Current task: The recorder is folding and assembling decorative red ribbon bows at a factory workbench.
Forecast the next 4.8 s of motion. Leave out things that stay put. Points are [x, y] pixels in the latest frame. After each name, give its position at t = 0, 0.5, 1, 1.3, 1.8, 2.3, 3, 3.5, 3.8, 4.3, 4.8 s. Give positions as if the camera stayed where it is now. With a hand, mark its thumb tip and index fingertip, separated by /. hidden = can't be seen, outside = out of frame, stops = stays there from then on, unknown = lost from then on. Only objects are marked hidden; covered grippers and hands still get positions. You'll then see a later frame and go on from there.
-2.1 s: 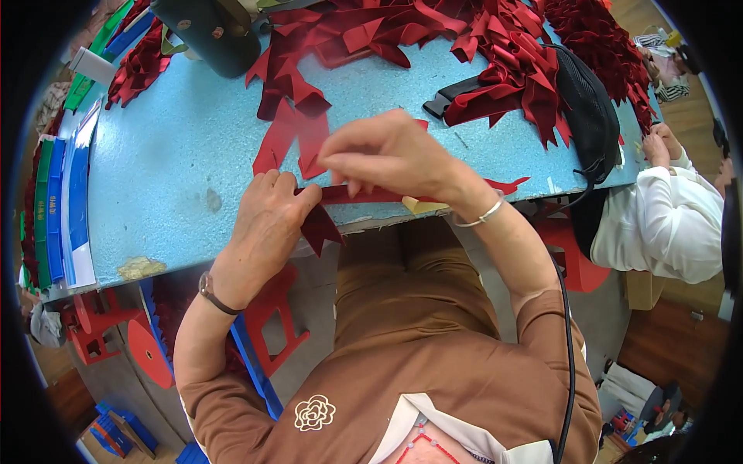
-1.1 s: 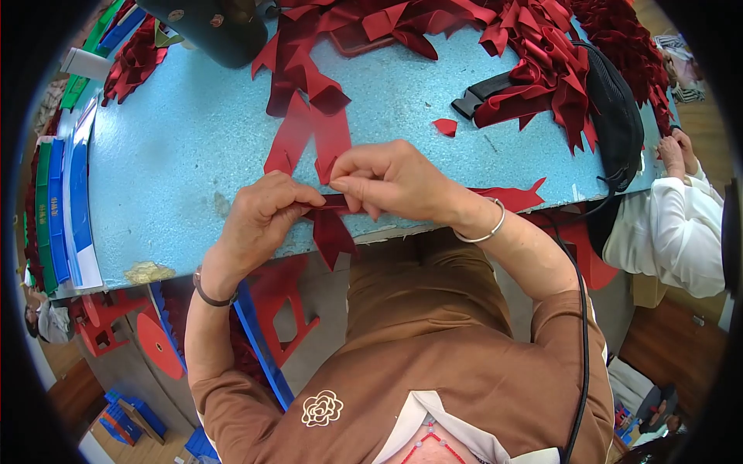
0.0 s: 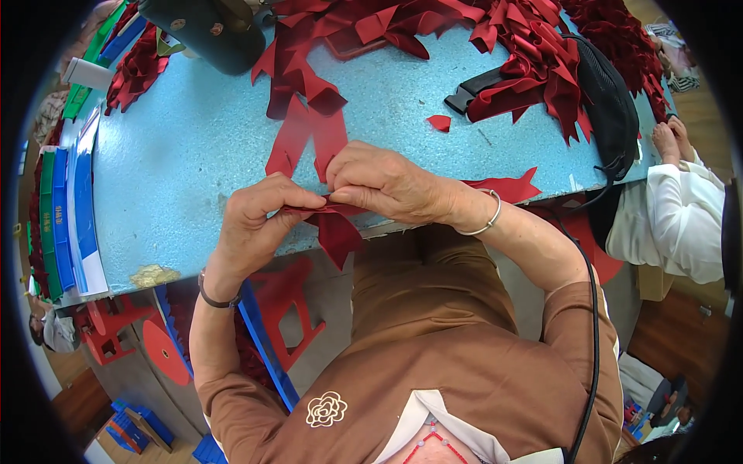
dark red satin ribbon: [334, 215] [352, 272] [451, 373] [488, 410] [429, 452] [400, 413] [384, 393] [407, 371] [405, 369] [427, 361] [475, 347]
left hand: [304, 211]/[318, 199] [324, 267]/[337, 252] [437, 381]/[443, 360] [479, 422]/[484, 411] [420, 463]/[417, 458] [387, 416]/[389, 406] [378, 388]/[378, 375] [388, 374]/[389, 363] [390, 374]/[394, 362] [402, 369]/[409, 354] [420, 369]/[429, 353]
right hand: [339, 199]/[342, 193] [356, 250]/[365, 242] [460, 353]/[467, 335] [508, 391]/[510, 365] [454, 430]/[452, 421] [419, 405]/[414, 398] [413, 406]/[414, 410] [423, 391]/[406, 391] [428, 386]/[411, 381] [443, 384]/[432, 376] [484, 391]/[493, 384]

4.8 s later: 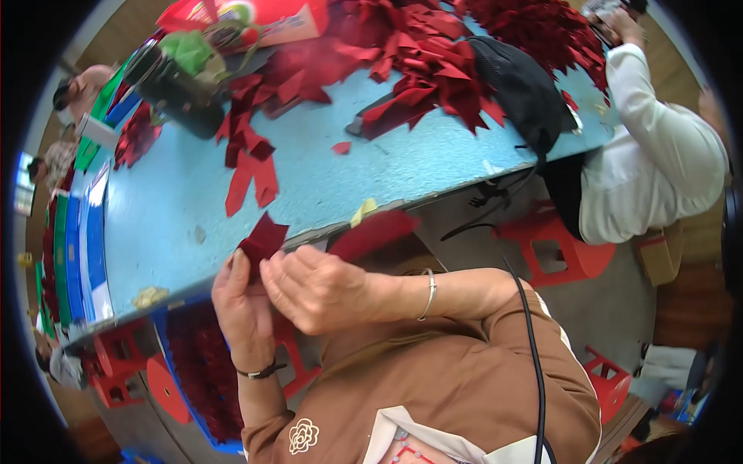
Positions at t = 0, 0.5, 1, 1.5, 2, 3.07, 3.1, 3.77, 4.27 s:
dark red satin ribbon: [265, 241] [267, 232] [248, 245] [230, 247] [231, 242] [230, 263] [230, 264] [243, 248] [560, 194]
left hand: [235, 256]/[242, 247] [239, 235]/[246, 221] [223, 249]/[229, 238] [206, 253]/[214, 241] [205, 252]/[213, 236] [206, 264]/[212, 252] [206, 265]/[212, 252] [225, 246]/[229, 236] [519, 260]/[497, 236]
right hand: [292, 293]/[271, 264] [338, 262]/[339, 254] [359, 226]/[350, 213] [319, 250]/[305, 220] [307, 267]/[290, 244] [302, 281]/[298, 272] [297, 282]/[292, 271] [264, 277]/[264, 277] [553, 298]/[533, 294]

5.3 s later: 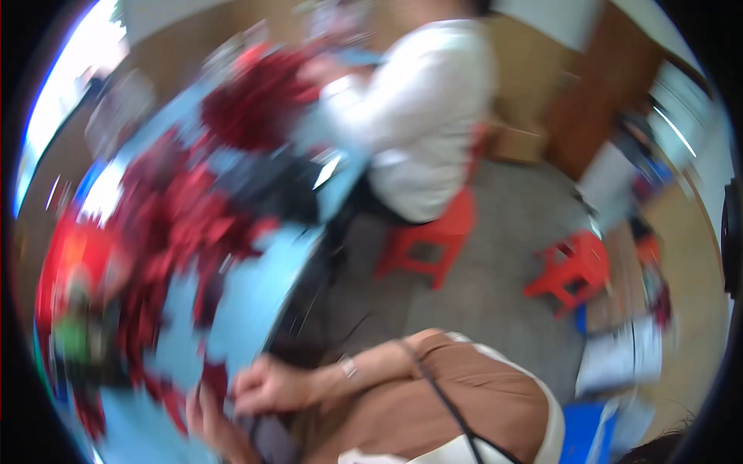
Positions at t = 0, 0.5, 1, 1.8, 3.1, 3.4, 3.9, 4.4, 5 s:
dark red satin ribbon: [215, 380] [190, 418] [195, 424] [204, 436] [223, 463] [224, 462] [225, 463] outside outside
left hand: [212, 385]/[205, 376] [179, 420]/[180, 414] [183, 427]/[184, 421] [189, 441]/[190, 436] outside outside outside outside outside
right hand: [243, 405]/[247, 403] [207, 435]/[211, 435] [210, 442]/[213, 440] [210, 453]/[202, 443] [227, 457]/[216, 453] [228, 453]/[218, 449] [235, 455]/[221, 451] [239, 454]/[222, 452] [229, 448]/[219, 453]

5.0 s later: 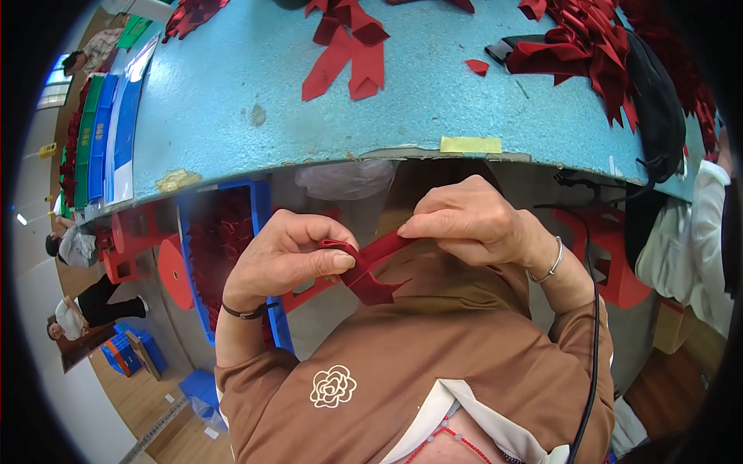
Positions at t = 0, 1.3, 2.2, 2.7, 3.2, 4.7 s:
dark red satin ribbon: [363, 262] [331, 443] [281, 398] [380, 292] [378, 252] [366, 199]
left hand: [352, 264]/[352, 258] [301, 458]/[309, 442] [264, 410]/[272, 393] [366, 298]/[365, 287] [375, 255]/[372, 233] [349, 210]/[354, 188]
right hand: [435, 233]/[415, 231] [343, 432]/[358, 414] [282, 379]/[305, 378] [398, 272]/[404, 266] [394, 236]/[400, 231] [383, 245]/[365, 222]

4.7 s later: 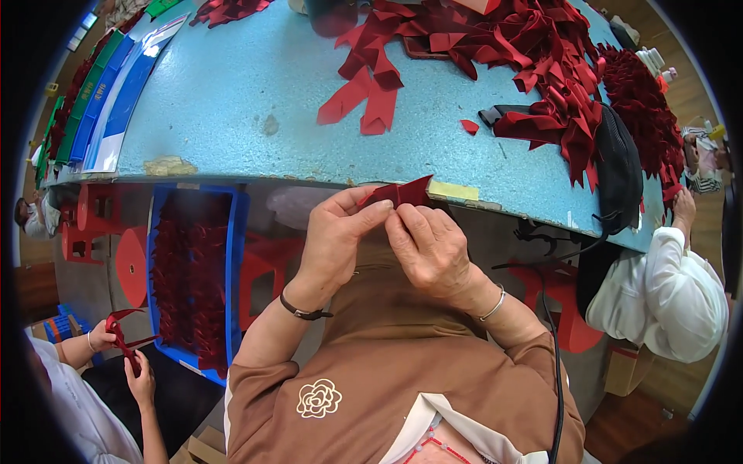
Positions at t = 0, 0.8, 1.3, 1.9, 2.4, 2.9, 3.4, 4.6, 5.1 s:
dark red satin ribbon: [397, 195] [392, 246] [389, 248] [401, 228] [395, 223] [403, 223] [406, 222] [271, 351] [267, 343]
left hand: [378, 201]/[383, 187] [391, 241]/[385, 211] [393, 239]/[385, 225] [397, 220]/[396, 206] [387, 210]/[380, 202] [397, 240]/[393, 219] [396, 240]/[392, 229] [259, 374]/[260, 361] [252, 366]/[255, 354]
right hand: [401, 237]/[397, 210] [416, 252]/[403, 230] [406, 245]/[394, 229] [413, 231]/[406, 216] [412, 227]/[405, 212] [414, 238]/[402, 218] [415, 236]/[403, 219] [278, 354]/[275, 333] [276, 341]/[273, 322]

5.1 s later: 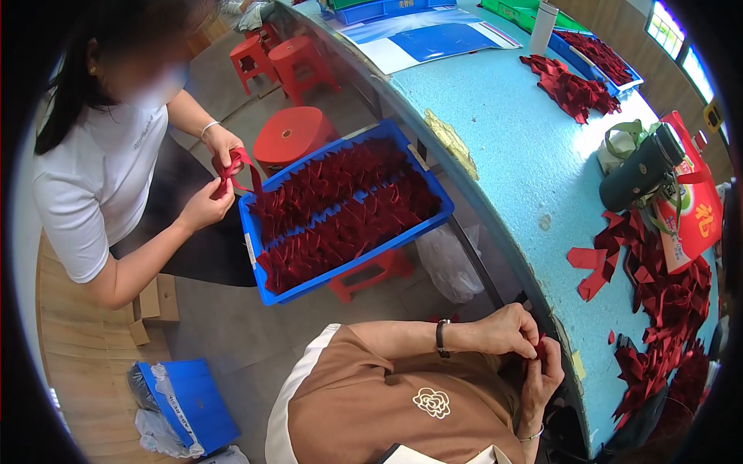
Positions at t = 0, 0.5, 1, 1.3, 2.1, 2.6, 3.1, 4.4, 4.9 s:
dark red satin ribbon: [540, 349] [546, 350] [552, 352] [550, 351] [597, 341] [601, 355] [603, 358] [602, 334] [602, 325]
left hand: [532, 354]/[529, 349] [541, 353]/[537, 347] [545, 354]/[541, 348] [544, 355]/[539, 350] [586, 345]/[592, 336] [595, 359]/[594, 357] [598, 355]/[606, 354] [597, 340]/[606, 334] [598, 331]/[607, 325]
right hand: [534, 351]/[541, 340] [538, 352]/[544, 340] [542, 352]/[547, 339] [543, 349]/[546, 340] [602, 345]/[597, 334] [608, 356]/[602, 346] [602, 360]/[598, 351] [600, 343]/[602, 333] [602, 332]/[602, 325]

